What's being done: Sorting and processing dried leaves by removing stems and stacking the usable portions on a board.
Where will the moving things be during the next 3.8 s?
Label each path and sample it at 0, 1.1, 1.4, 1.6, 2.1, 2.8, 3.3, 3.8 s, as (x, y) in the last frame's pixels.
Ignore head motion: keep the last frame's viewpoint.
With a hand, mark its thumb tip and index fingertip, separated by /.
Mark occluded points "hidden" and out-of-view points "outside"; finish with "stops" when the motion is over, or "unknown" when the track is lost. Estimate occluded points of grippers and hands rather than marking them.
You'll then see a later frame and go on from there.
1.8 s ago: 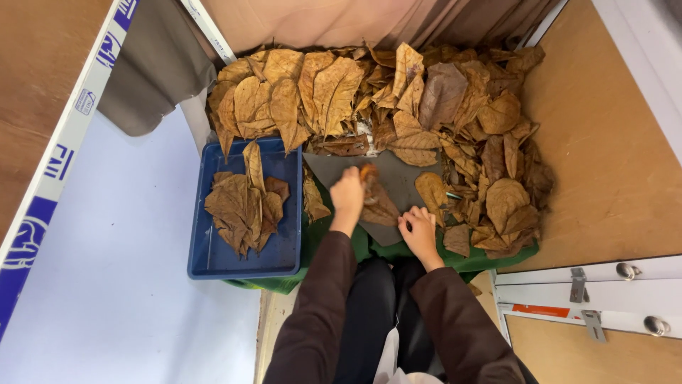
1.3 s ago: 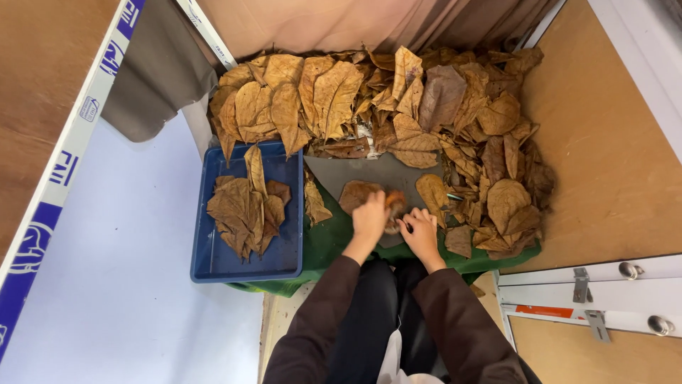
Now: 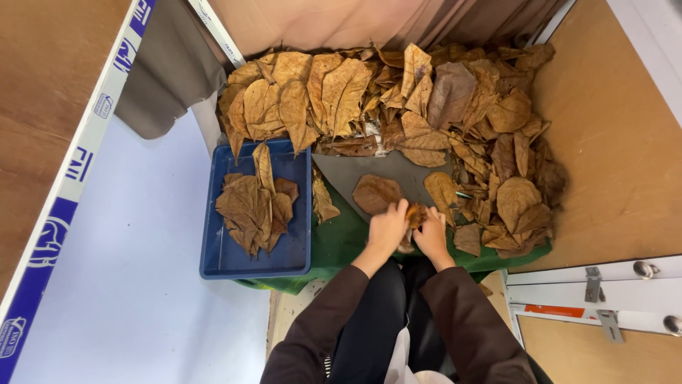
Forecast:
crumpled orange and white cloth: (412, 222) (360, 183) (347, 191) (357, 196) (392, 210) (383, 198) (354, 199) (367, 202)
broad reddish-brown dried leaf: (379, 197) (383, 203) (394, 231) (400, 214) (399, 235) (393, 228) stops
left hand: (407, 222)/(403, 206) (355, 174)/(350, 166) (343, 180)/(331, 181) (355, 185)/(342, 186) (394, 201)/(380, 198) (377, 192)/(367, 184) (349, 194)/(341, 186) (363, 199)/(355, 192)
right hand: (415, 223)/(417, 230) (407, 223)/(419, 233) (425, 206)/(418, 206) (404, 178)/(394, 166) (408, 210)/(408, 210) (398, 212)/(403, 210) stops

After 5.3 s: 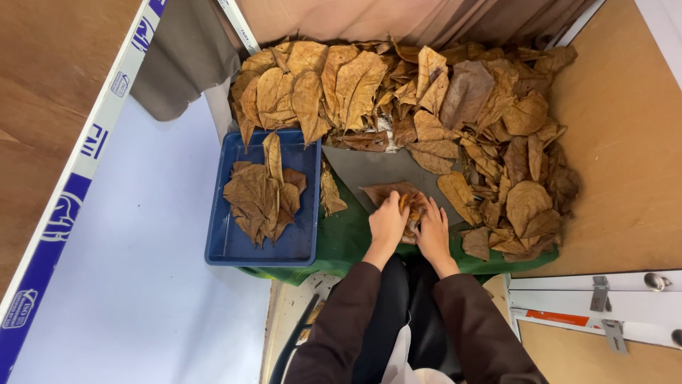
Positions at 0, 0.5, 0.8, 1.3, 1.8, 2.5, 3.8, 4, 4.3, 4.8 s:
crumpled orange and white cloth: (411, 211) (374, 194) (403, 206) (417, 205) (378, 193) (390, 199) (396, 228) (407, 222) (361, 191) (407, 216)
broad reddish-brown dried leaf: (388, 198) (395, 204) (399, 210) (385, 201) (396, 204) (398, 205) (407, 196) (384, 202) (388, 211) (383, 201)
left hand: (408, 207)/(398, 202) (368, 185)/(360, 182) (396, 202)/(390, 192) (412, 200)/(403, 189) (374, 188)/(366, 180) (383, 191)/(375, 183) (389, 217)/(371, 217) (404, 215)/(391, 207) (358, 188)/(350, 179) (405, 211)/(393, 200)
right hand: (413, 224)/(417, 207) (406, 219)/(412, 199) (408, 221)/(413, 200) (404, 224)/(414, 208) (405, 220)/(413, 199) (406, 219)/(411, 199) (409, 214)/(411, 210) (414, 219)/(410, 218) (406, 219)/(419, 231) (415, 224)/(421, 228)

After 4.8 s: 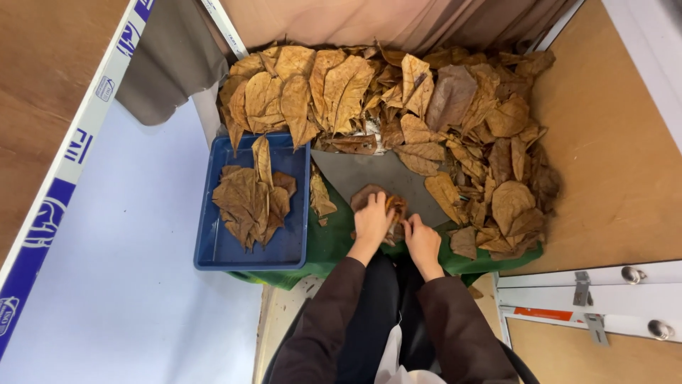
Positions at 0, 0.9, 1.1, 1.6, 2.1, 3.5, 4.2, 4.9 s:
crumpled orange and white cloth: (395, 215) (351, 195) (391, 213) (348, 195) (347, 183) (346, 204) (390, 213) (389, 211)
broad reddish-brown dried leaf: (372, 202) (379, 212) (378, 214) (384, 214) (309, 189) (246, 193) stops
small narrow golden dried leaf: (444, 197) (444, 197) (444, 197) (444, 197) (444, 197) (387, 196) (363, 202) (365, 199)
left hand: (393, 210)/(382, 200) (348, 188)/(339, 182) (387, 208)/(378, 199) (346, 190)/(336, 186) (340, 195)/(329, 192) (342, 193)/(328, 197) (387, 208)/(377, 202) (385, 206)/(376, 199)
right hand: (404, 223)/(410, 227) (400, 223)/(408, 229) (401, 222)/(408, 228) (407, 224)/(412, 229) (347, 196)/(342, 195) (383, 211)/(399, 187) (400, 219)/(399, 222) (400, 213)/(404, 219)

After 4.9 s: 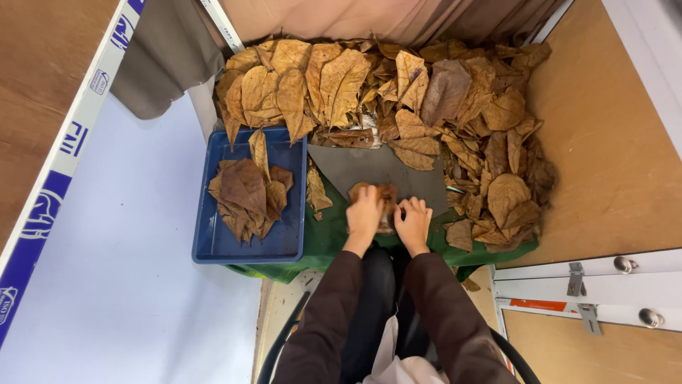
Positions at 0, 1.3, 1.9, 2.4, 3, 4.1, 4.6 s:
crumpled orange and white cloth: (386, 206) (387, 202) (388, 205) (389, 204) (395, 203) (350, 207) (389, 209)
small narrow golden dried leaf: (361, 193) (362, 189) (362, 191) (360, 191) (361, 191) (388, 216) hidden
left hand: (382, 201)/(372, 194) (383, 196)/(374, 189) (384, 199)/(376, 193) (387, 195)/(376, 191) (391, 194)/(381, 190) (347, 194)/(333, 196) (387, 200)/(377, 196)
right hand: (397, 208)/(400, 214) (400, 208)/(401, 212) (399, 210)/(401, 214) (399, 210)/(402, 216) (401, 211)/(403, 217) (377, 184)/(364, 176) (402, 210)/(405, 210)

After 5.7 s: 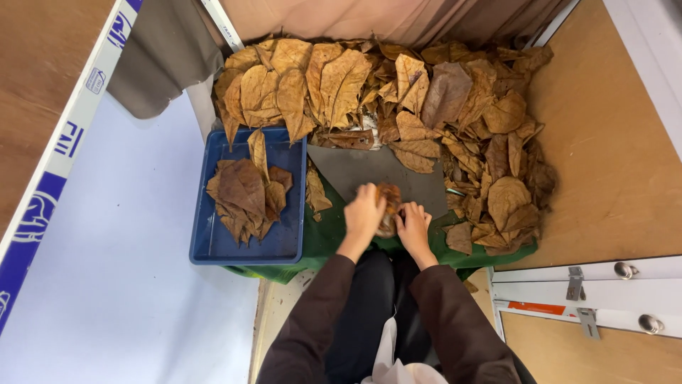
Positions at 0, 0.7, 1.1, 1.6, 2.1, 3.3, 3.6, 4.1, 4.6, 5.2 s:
crumpled orange and white cloth: (388, 208) (386, 219) (341, 190) (390, 211) (354, 198) (345, 194) (398, 211) (357, 199) (376, 217) (374, 224)
small narrow golden dried leaf: hidden (368, 197) (388, 198) (385, 201) (382, 203) (379, 201) (362, 198) (388, 206) (396, 202) (373, 187)
left hand: (385, 199)/(375, 195) (384, 212)/(375, 207) (335, 179)/(324, 183) (389, 199)/(376, 202) (349, 189)/(341, 190) (340, 186)/(332, 184) (395, 203)/(387, 195) (352, 189)/(340, 191) (375, 204)/(360, 209) (377, 204)/(365, 211)
right hand: (395, 216)/(399, 214) (396, 216)/(399, 214) (406, 204)/(409, 203) (400, 219)/(394, 204) (401, 218)/(391, 209) (405, 221)/(390, 209) (405, 221)/(398, 219) (406, 217)/(406, 216) (395, 212)/(403, 203) (384, 202)/(385, 205)

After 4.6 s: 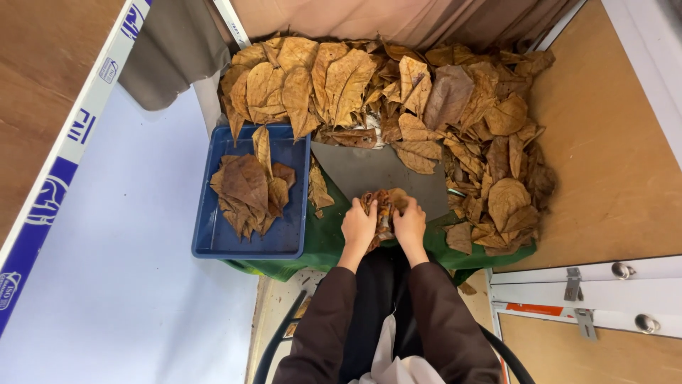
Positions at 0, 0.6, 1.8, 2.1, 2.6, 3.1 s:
crumpled orange and white cloth: (377, 214) (376, 221) (388, 202) (354, 189) (370, 190) (419, 217)
small narrow golden dried leaf: (397, 199) (375, 185) (378, 197) (379, 201) (384, 197) (380, 195)
left hand: (377, 202)/(362, 206) (378, 202)/(367, 208) (386, 192)/(375, 189) (355, 177)/(344, 175) (368, 182)/(355, 180) (420, 208)/(403, 203)
right hand: (397, 210)/(404, 201) (386, 201)/(386, 203) (401, 204)/(405, 207) (396, 203)/(403, 210) (396, 203)/(402, 209) (435, 197)/(417, 194)

